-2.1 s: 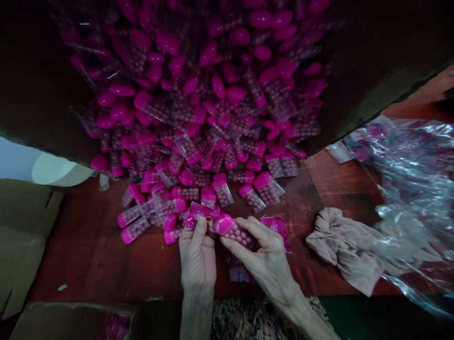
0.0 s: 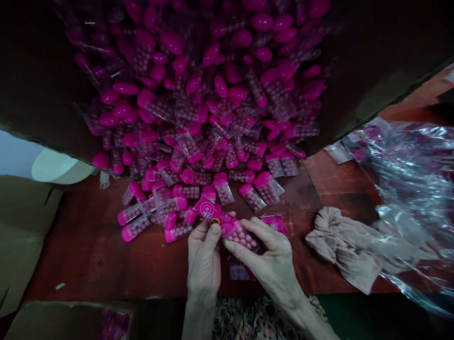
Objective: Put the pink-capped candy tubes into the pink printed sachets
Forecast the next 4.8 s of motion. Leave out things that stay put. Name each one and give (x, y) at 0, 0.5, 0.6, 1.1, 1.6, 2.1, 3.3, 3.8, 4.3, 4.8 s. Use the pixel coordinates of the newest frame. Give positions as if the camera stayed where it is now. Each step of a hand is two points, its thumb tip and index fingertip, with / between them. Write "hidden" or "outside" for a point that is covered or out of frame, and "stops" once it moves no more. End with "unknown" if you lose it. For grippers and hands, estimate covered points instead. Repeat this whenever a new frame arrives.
pink-capped candy tube: (238, 234) (241, 236) (242, 237) (236, 230) (233, 234) (230, 236) (218, 231) (202, 230) (213, 238) (227, 244)
pink printed sachet: (211, 214) (218, 217) (220, 218) (212, 215) (211, 217) (211, 217) (217, 226) (201, 227) (211, 235) (226, 242)
left hand: (219, 221)/(222, 216) (229, 230)/(227, 219) (232, 232)/(230, 218) (222, 224)/(221, 215) (213, 227)/(222, 215) (217, 225)/(228, 223) (207, 219)/(224, 213) (192, 220)/(206, 217) (206, 232)/(211, 220) (222, 238)/(226, 227)
right hand: (229, 236)/(231, 231) (231, 238)/(234, 228) (235, 239)/(236, 227) (231, 237)/(232, 248) (231, 245)/(230, 254) (230, 251)/(222, 239) (231, 235)/(229, 262) (334, 228)/(332, 218) (334, 224)/(333, 214) (270, 244)/(262, 234)

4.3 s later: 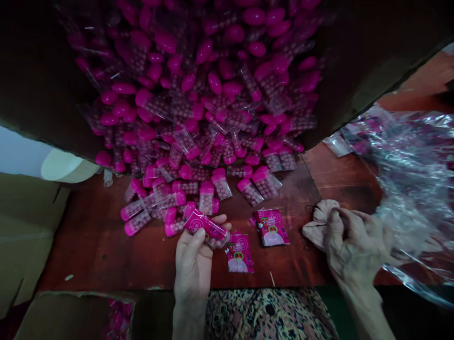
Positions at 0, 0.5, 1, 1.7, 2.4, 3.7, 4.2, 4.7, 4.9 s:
pink-capped candy tube: (209, 230) (222, 235) (223, 232) (229, 231) (229, 241) (97, 302) hidden hidden hidden
pink printed sachet: (207, 227) (221, 233) (223, 229) (229, 228) (229, 239) (95, 300) hidden hidden hidden
beige cloth rag: (340, 233) (340, 233) (340, 233) (340, 233) (340, 233) (340, 233) (340, 233) (356, 230) (354, 228)
left hand: (202, 224)/(207, 213) (217, 229)/(222, 219) (221, 222)/(222, 214) (229, 224)/(227, 216) (218, 226)/(228, 225) (83, 291)/(101, 281) (174, 253)/(157, 234) (344, 233)/(362, 227) (344, 236)/(364, 222)
right hand: (331, 216)/(330, 207) (264, 235)/(257, 226) (241, 235)/(236, 230) (248, 238)/(243, 239) (246, 249)/(247, 263) (315, 225)/(325, 207) (341, 239)/(338, 220) (351, 236)/(345, 234) (345, 234)/(340, 230)

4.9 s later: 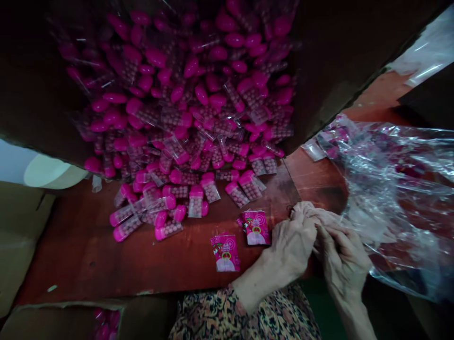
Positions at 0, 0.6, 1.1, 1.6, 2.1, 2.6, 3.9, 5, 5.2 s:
pink printed sachet: (226, 253) (225, 251) (215, 248) (213, 250) (210, 254) (209, 249) (190, 248) (176, 248) (177, 248)
pink printed sachet: hidden hidden (223, 241) (219, 240) (208, 229) (208, 227) (208, 227) (210, 238) (206, 236)
beige cloth rag: (325, 225) (319, 235) stops
left hand: (316, 232)/(332, 219) (216, 237)/(215, 240) (208, 232)/(214, 230) (203, 239)/(202, 227) (203, 247)/(207, 247) (201, 250)/(207, 252) (185, 239)/(186, 236) (168, 238)/(169, 235) (168, 238)/(168, 235)
right hand: (318, 230)/(315, 228) (242, 253)/(236, 255) (235, 251)/(229, 251) (216, 252)/(214, 254) (216, 249)/(220, 266) (213, 258)/(209, 257) (209, 240)/(205, 254) (209, 229)/(212, 226) (208, 218)/(206, 207)

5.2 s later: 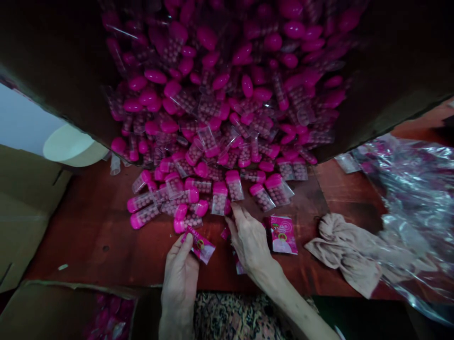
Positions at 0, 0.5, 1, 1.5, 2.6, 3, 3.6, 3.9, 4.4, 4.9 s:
pink-capped candy tube: (219, 198) (219, 198) (219, 198) (219, 198) (235, 237) (231, 239) (234, 238) (235, 234) (236, 233) (238, 236)
pink printed sachet: (200, 245) (201, 245) (202, 245) (202, 244) (207, 219) (206, 219) (212, 218) (213, 212) (213, 209) (218, 206)
left hand: (192, 232)/(191, 229) (192, 232)/(191, 226) (193, 232)/(192, 228) (193, 233)/(193, 229) (195, 210)/(198, 202) (194, 211)/(199, 206) (205, 210)/(205, 211) (212, 209)/(210, 209) (220, 212)/(217, 208) (224, 215)/(220, 206)
right hand: (231, 217)/(228, 205) (220, 209)/(229, 199) (226, 210)/(228, 193) (235, 204)/(232, 193) (242, 245)/(240, 229) (238, 248)/(235, 233) (239, 242)/(233, 235) (240, 241)/(233, 233) (244, 240)/(235, 230) (241, 244)/(236, 227)

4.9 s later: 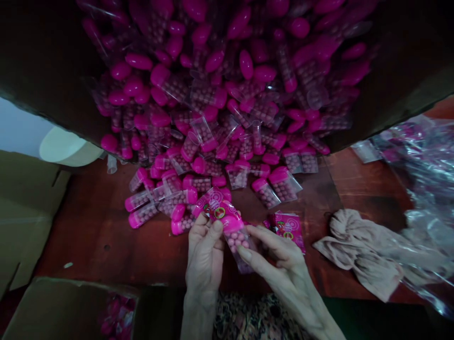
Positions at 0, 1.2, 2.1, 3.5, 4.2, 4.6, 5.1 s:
pink-capped candy tube: (238, 239) (240, 235) (238, 228) (237, 224) (237, 232) (235, 240) (236, 241)
pink printed sachet: (215, 206) (224, 206) (225, 203) (227, 199) (224, 206) (221, 211) (224, 214)
left hand: (221, 217)/(218, 205) (233, 216)/(231, 206) (231, 210)/(232, 207) (227, 205)/(230, 205) (233, 220)/(239, 214) (229, 230)/(235, 224) (234, 234)/(238, 231)
right hand: (241, 247)/(236, 228) (244, 238)/(238, 228) (241, 231)/(237, 224) (241, 229)/(238, 221) (240, 240)/(235, 224) (238, 254)/(228, 230) (239, 257)/(235, 234)

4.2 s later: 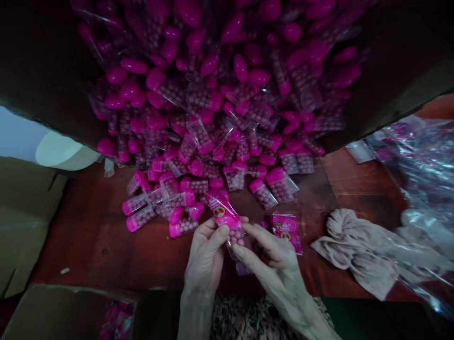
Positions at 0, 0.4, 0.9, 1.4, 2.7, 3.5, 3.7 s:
pink-capped candy tube: (233, 234) (231, 242) (232, 244) (230, 245) (235, 251) (136, 281) (115, 287)
pink printed sachet: (221, 208) (217, 214) (220, 216) (214, 216) (228, 240) (132, 278) (110, 286)
left hand: (230, 222)/(235, 216) (225, 233)/(231, 226) (230, 237)/(234, 233) (221, 232)/(230, 228) (229, 249)/(235, 241) unknown
right hand: (237, 242)/(231, 226) (234, 256)/(224, 232) (236, 259)/(232, 236) (228, 257)/(219, 255) (229, 263)/(230, 291) (369, 242)/(360, 232) (351, 242)/(345, 232)

